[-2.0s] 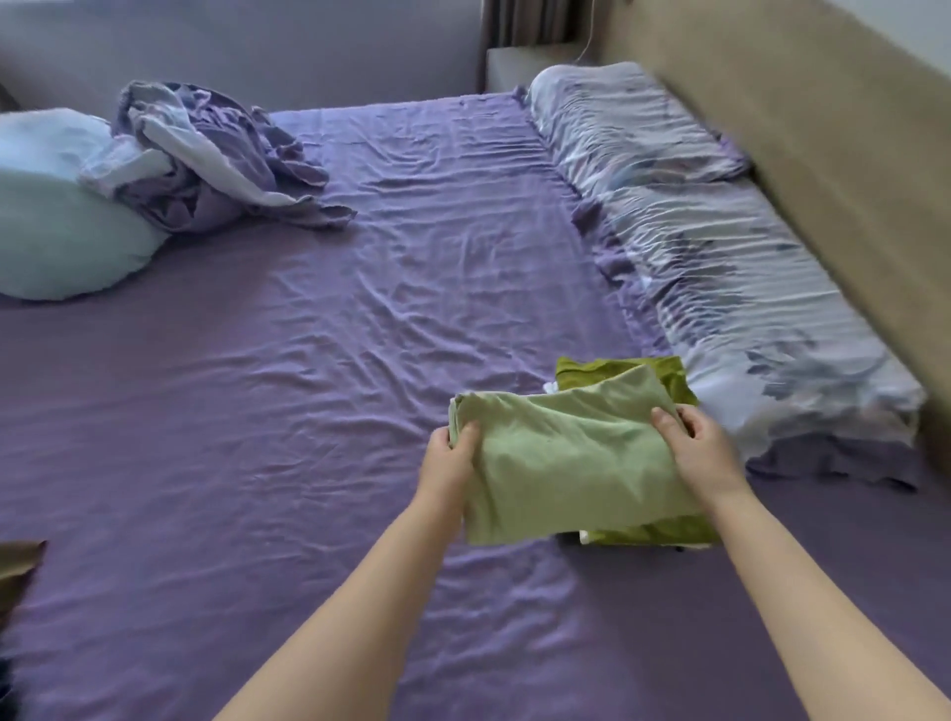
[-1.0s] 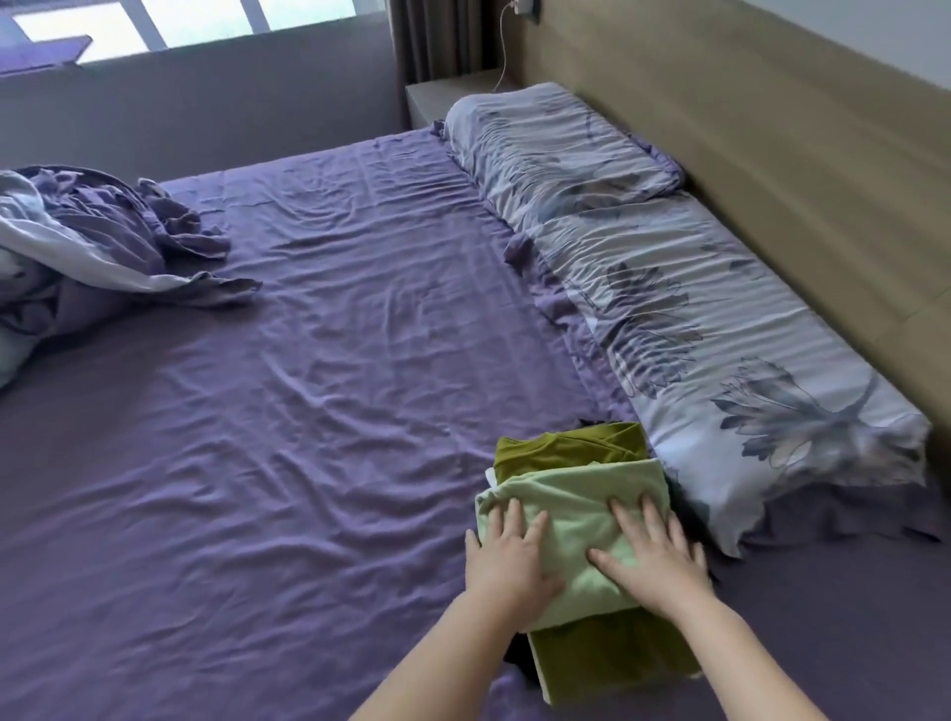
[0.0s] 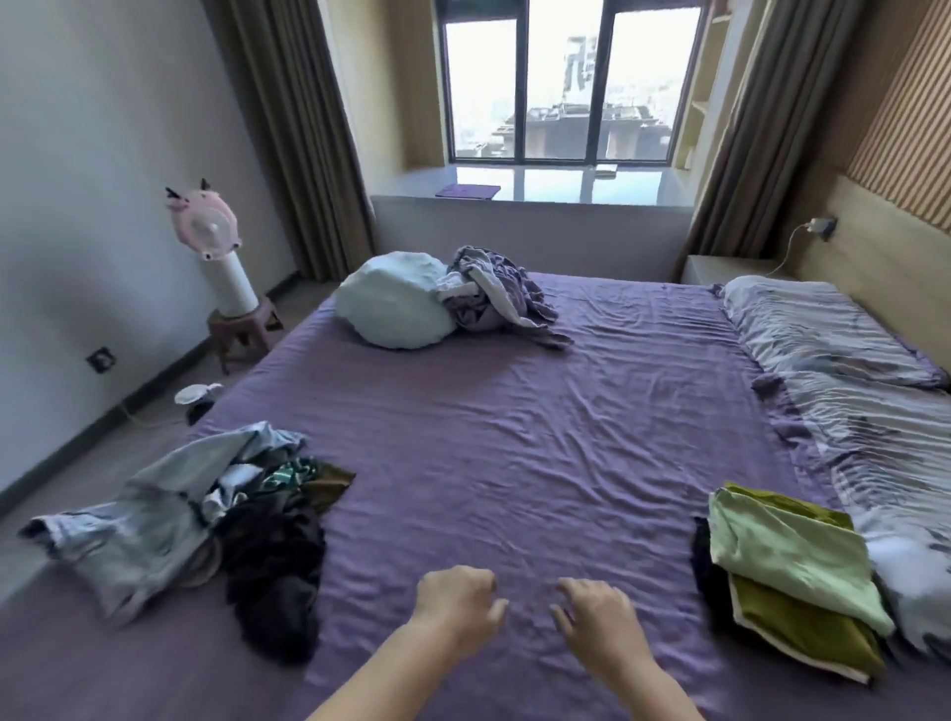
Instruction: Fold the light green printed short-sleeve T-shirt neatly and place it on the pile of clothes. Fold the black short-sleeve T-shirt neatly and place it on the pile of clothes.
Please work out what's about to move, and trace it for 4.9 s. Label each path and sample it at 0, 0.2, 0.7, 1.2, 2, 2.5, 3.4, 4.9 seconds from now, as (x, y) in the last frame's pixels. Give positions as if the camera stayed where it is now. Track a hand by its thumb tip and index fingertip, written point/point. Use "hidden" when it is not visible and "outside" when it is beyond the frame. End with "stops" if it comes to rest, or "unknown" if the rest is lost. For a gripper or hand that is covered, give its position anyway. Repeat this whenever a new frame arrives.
black T-shirt: (275, 572) (275, 572) (275, 572) (275, 572) (277, 590) (294, 533) (323, 483) (260, 499)
left hand: (505, 593)/(489, 580) (373, 699)/(355, 688) outside outside (242, 528)/(246, 498) (223, 484)/(225, 487) (233, 309)/(233, 322) (133, 316)/(118, 321)
right hand: (546, 597)/(547, 573) (431, 671)/(437, 638) outside (223, 708)/(248, 691) (261, 606)/(301, 587) (275, 503)/(278, 496) (301, 380)/(305, 352) (272, 516)/(311, 528)

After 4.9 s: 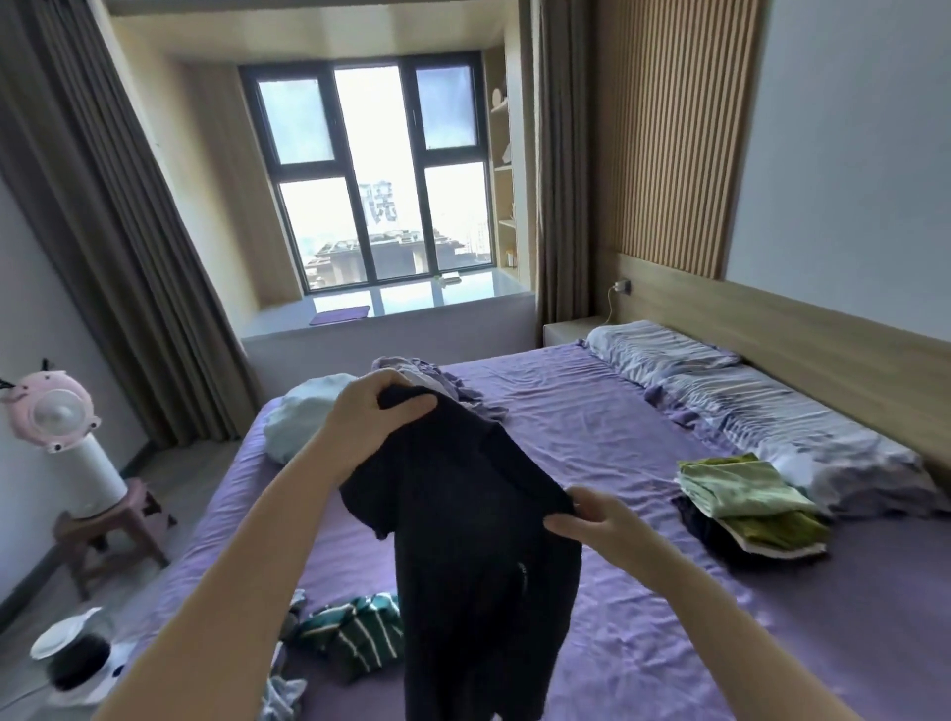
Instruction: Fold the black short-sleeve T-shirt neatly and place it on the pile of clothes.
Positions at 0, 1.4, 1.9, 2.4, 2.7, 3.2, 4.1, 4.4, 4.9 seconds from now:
black T-shirt: (475, 550) (565, 606) (594, 631) (539, 646) (524, 616) (534, 582) (551, 569) (549, 575) (551, 583)
left hand: (436, 394)/(423, 401) (460, 543)/(455, 560) (462, 539)/(458, 555) (459, 610)/(460, 611) (458, 595)/(462, 595) (467, 547)/(468, 549) (587, 570)/(574, 549) (607, 581)/(591, 548) (567, 614)/(549, 596)
right hand: (544, 523)/(563, 526) (630, 510)/(651, 521) (624, 499)/(636, 503) (586, 568)/(588, 569) (581, 573)/(588, 573) (562, 510)/(572, 508) (604, 561)/(609, 546) (609, 570)/(626, 552) (585, 580)/(578, 553)

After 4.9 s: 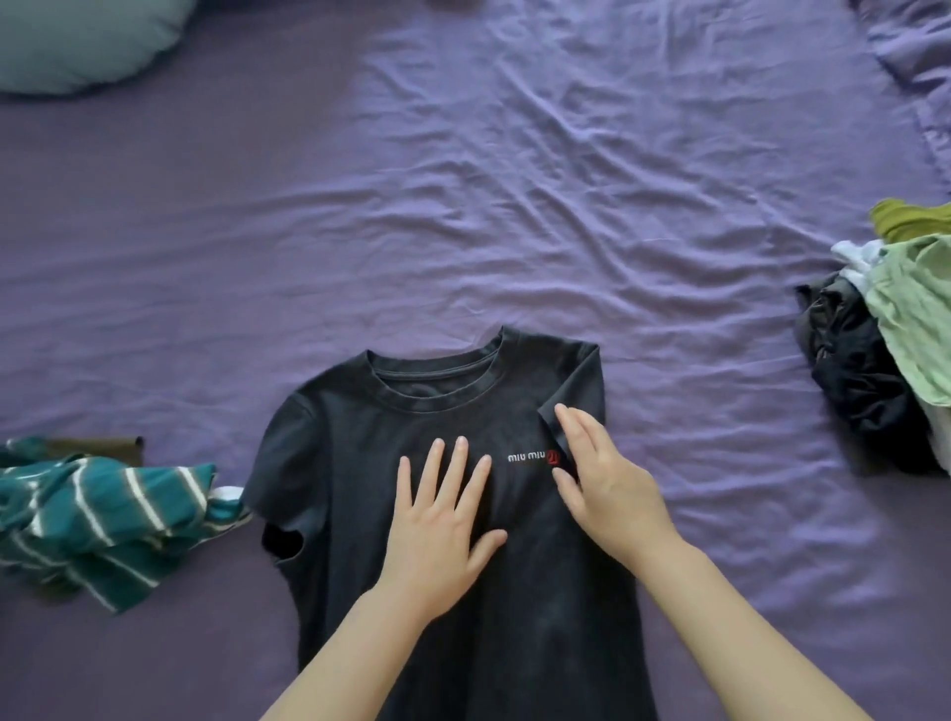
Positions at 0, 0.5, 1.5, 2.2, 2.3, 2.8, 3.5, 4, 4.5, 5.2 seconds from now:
black T-shirt: (468, 550) (456, 563) (426, 547) (438, 561) (442, 556) (459, 594) (451, 614) (472, 634) (485, 639) (461, 674)
left hand: (501, 529)/(477, 463) (354, 537)/(343, 487) (259, 432)/(244, 432) (331, 483)/(320, 426) (347, 493)/(322, 432) (365, 533)/(334, 477) outside outside outside outside
right hand: (558, 466)/(558, 404) (479, 470)/(512, 410) (279, 515)/(311, 438) (394, 551)/(428, 505) (409, 570)/(439, 516) (437, 596)/(440, 525) outside/(618, 712) outside outside outside

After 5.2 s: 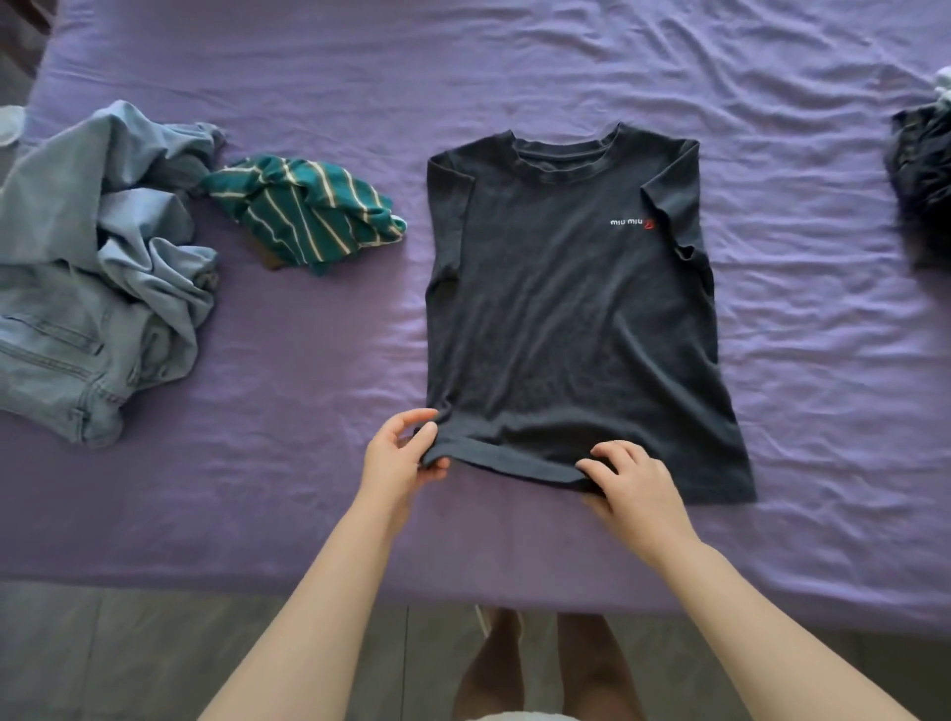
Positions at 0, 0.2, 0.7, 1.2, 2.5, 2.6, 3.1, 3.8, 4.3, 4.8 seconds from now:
black T-shirt: (572, 320) (576, 309) (583, 274) (573, 210) (553, 174) (539, 154) (494, 181) (505, 183) (835, 50) outside
left hand: (433, 428)/(435, 415) (443, 404)/(450, 377) (443, 283)/(446, 292) (422, 180)/(430, 188) (599, 153)/(596, 150) (586, 111)/(602, 115) (448, 193)/(430, 189) (457, 158)/(460, 163) outside outside
right hand: (599, 517)/(588, 477) (603, 469)/(595, 448) (649, 342)/(669, 351) (655, 160)/(661, 162) (635, 168)/(638, 111) (595, 158)/(611, 97) (487, 200)/(499, 148) (547, 186)/(547, 141) (947, 23)/outside outside

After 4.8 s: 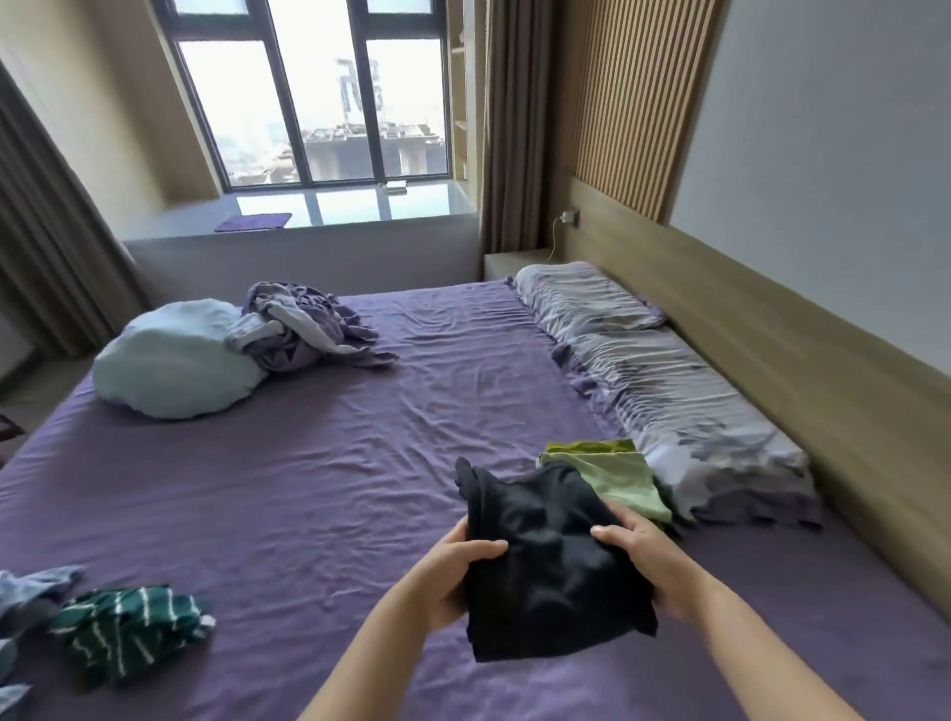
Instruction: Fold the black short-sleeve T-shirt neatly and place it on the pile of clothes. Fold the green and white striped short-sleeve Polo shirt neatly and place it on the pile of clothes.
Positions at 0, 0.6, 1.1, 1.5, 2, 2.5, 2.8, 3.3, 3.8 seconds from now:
black T-shirt: (553, 562) (624, 542) (629, 504) (612, 482) (601, 494) (607, 473) stops
left hand: (513, 557)/(512, 516) (609, 535)/(604, 490) (613, 488)/(615, 448) (603, 450)/(595, 429) (585, 499)/(558, 486) (579, 551)/(573, 556) (508, 689)/(502, 705) outside outside
right hand: (590, 536)/(572, 503) (687, 519)/(671, 479) (675, 469)/(661, 444) (652, 453)/(647, 434) (656, 505)/(646, 476) (622, 530)/(612, 521) (559, 628)/(557, 619) outside outside

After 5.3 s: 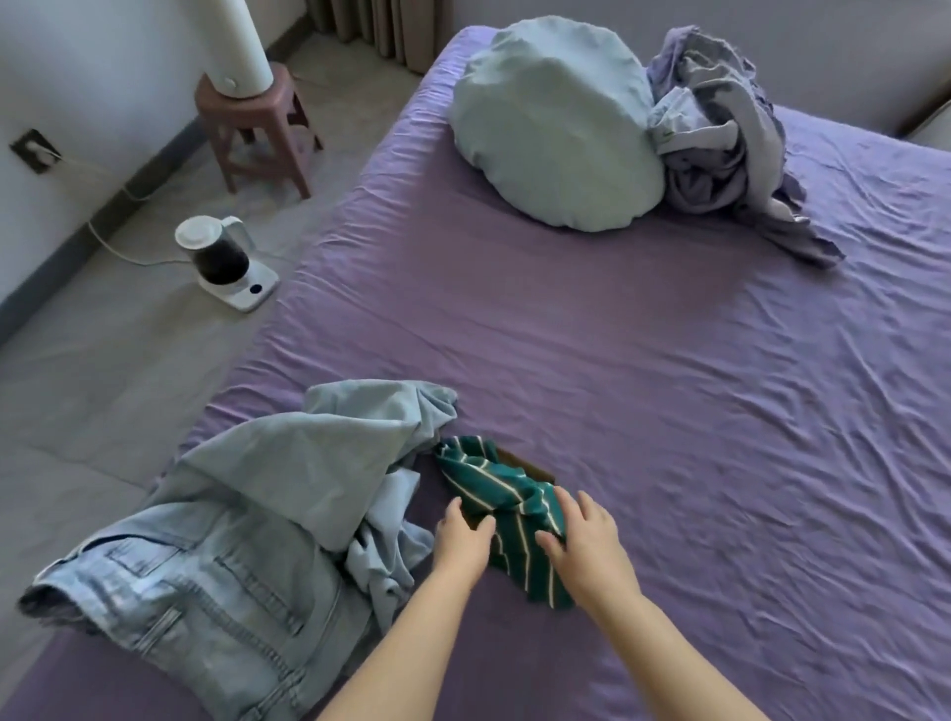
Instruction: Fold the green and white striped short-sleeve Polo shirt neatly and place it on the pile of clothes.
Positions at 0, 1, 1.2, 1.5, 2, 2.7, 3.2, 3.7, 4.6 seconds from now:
green and white striped polo shirt: (513, 513) (659, 573) (756, 665) outside outside outside outside outside outside
left hand: (488, 516)/(455, 493) (650, 513)/(652, 516) outside/(928, 584) outside outside unknown
right hand: (538, 523)/(558, 477) (850, 574)/(849, 585) outside outside unknown

